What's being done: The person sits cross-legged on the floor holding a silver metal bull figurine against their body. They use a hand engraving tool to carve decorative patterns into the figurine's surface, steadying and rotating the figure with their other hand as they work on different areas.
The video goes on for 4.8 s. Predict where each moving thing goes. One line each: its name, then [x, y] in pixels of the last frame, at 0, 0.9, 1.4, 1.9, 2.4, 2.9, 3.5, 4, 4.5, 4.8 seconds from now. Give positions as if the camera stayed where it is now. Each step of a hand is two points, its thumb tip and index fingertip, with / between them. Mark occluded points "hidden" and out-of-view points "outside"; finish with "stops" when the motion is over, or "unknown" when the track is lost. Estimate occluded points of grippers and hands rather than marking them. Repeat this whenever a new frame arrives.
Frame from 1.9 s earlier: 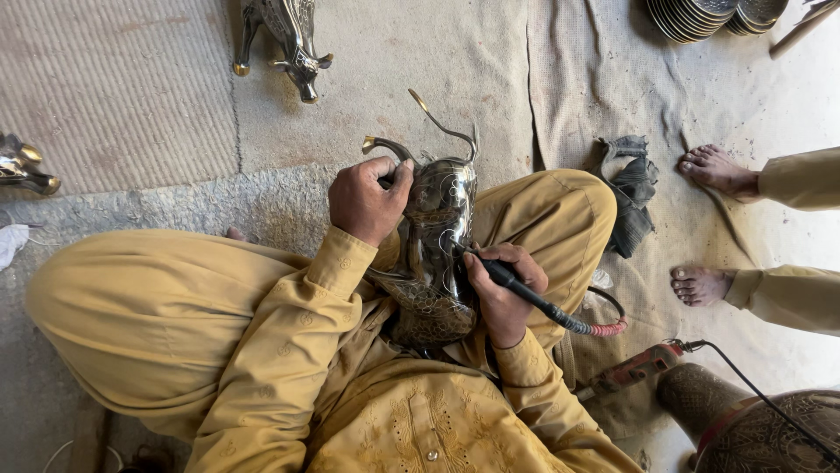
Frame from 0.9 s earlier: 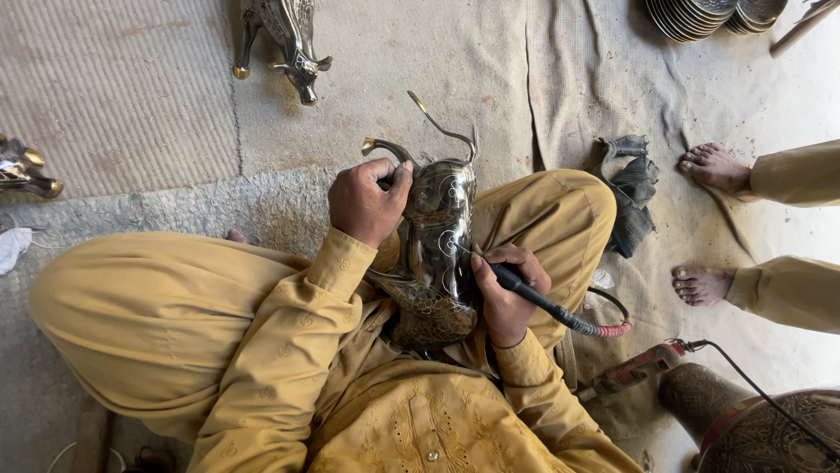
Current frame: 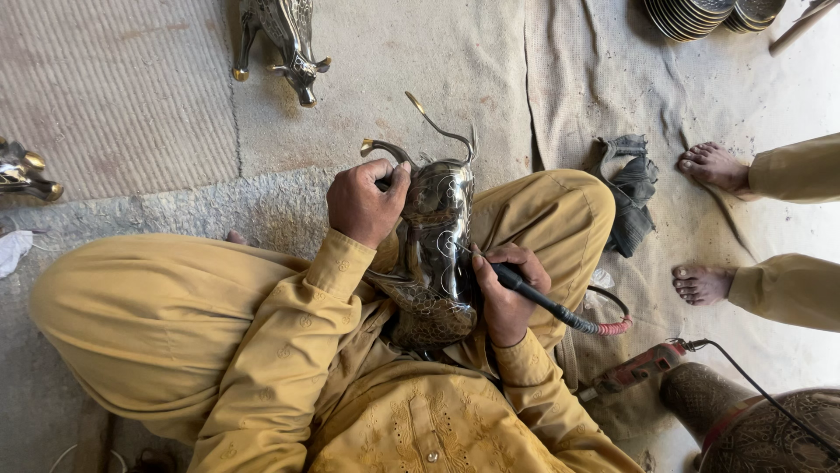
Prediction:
black engraving tool with flexible shaft: [516, 282] [517, 279] [522, 286] [510, 298] stops
left hand: [408, 165]/[394, 192] [410, 165]/[395, 189] [443, 182]/[421, 190] [458, 201]/[425, 182] stops

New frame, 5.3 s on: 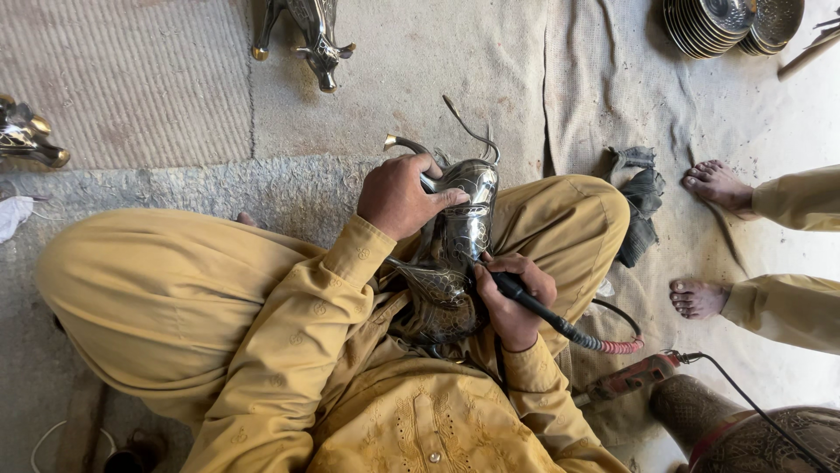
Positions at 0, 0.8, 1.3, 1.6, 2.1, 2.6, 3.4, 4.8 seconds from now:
silver metal bull figurine: [454, 252] [453, 252] [453, 252] [452, 251] [452, 248] [435, 244] stops
black engraving tool with flexible shaft: [516, 292] [521, 294] [518, 300] [504, 298] [546, 284] [519, 313] [508, 311] [509, 308]
left hand: [466, 200]/[434, 178] [466, 200]/[434, 178] [465, 199]/[433, 177] [463, 200]/[432, 179] [449, 172]/[430, 181] [418, 144]/[400, 169] stops
right hand: [480, 265]/[493, 272] [487, 264]/[497, 272] [482, 273]/[492, 278] [470, 275]/[479, 279] [504, 274]/[523, 271] [483, 292]/[501, 290] [468, 283]/[484, 288] [471, 286]/[484, 287]

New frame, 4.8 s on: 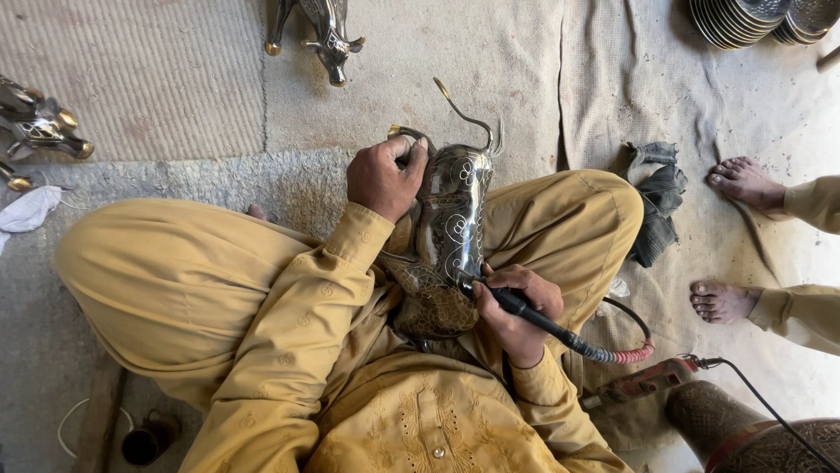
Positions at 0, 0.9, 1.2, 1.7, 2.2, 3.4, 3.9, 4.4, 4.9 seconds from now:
black engraving tool with flexible shaft: [517, 305] [524, 306] [527, 306] [523, 301] [521, 301] [528, 251] stops
right hand: [479, 282]/[492, 282] [485, 280]/[497, 286] [491, 279]/[502, 285] [486, 276]/[499, 280] [484, 279]/[497, 281] [499, 225]/[514, 229] stops

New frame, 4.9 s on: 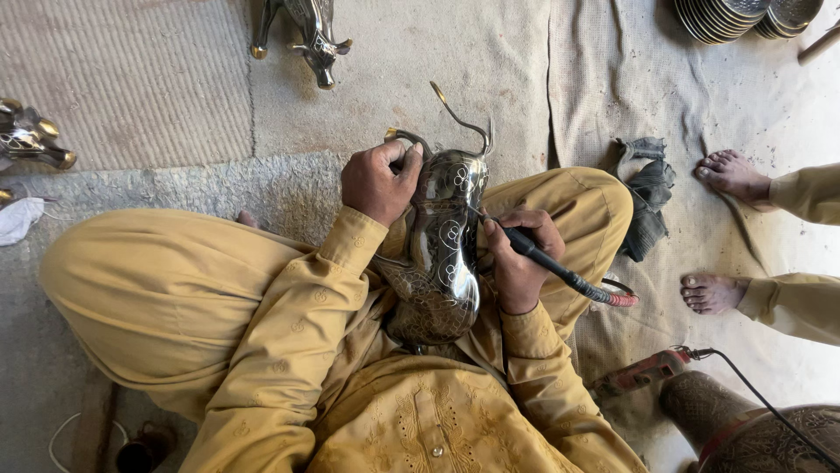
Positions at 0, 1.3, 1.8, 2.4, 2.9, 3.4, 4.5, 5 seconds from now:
right hand: [490, 222]/[505, 225] [493, 227]/[506, 230] [487, 229]/[499, 232] [493, 231]/[505, 233] [487, 233]/[498, 235] [494, 234]/[503, 237] [496, 241]/[506, 244] [490, 244]/[501, 245]

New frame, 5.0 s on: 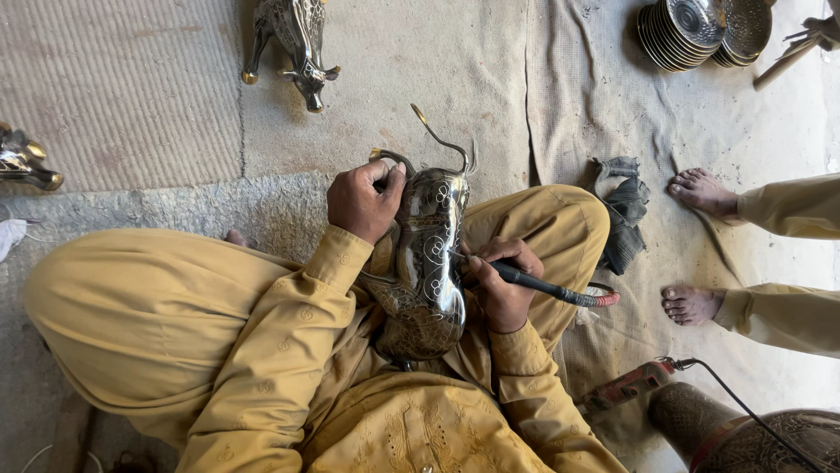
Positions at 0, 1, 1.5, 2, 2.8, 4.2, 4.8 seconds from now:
black engraving tool with flexible shaft: [511, 273] [506, 275] [504, 275] [508, 276] [517, 289] [504, 284] [512, 285]
left hand: [404, 165]/[395, 187] [404, 165]/[390, 191] [406, 165]/[391, 191] [409, 167]/[396, 191] [423, 173]/[405, 198] stops

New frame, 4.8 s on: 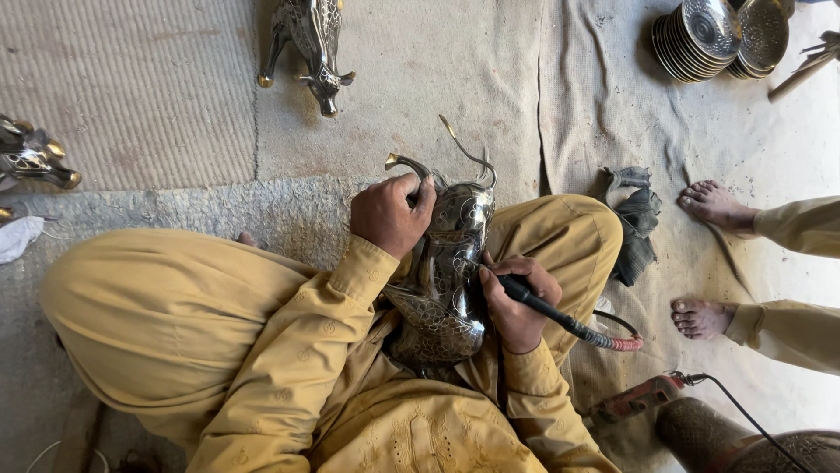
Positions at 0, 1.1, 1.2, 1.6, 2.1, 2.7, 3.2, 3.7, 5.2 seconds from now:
left hand: [433, 179]/[415, 206] [434, 180]/[417, 204] [438, 181]/[424, 202] [454, 187]/[433, 204] [455, 185]/[434, 205] [451, 185]/[431, 204] [451, 184]/[431, 203] [450, 186]/[429, 205] [442, 186]/[427, 204]

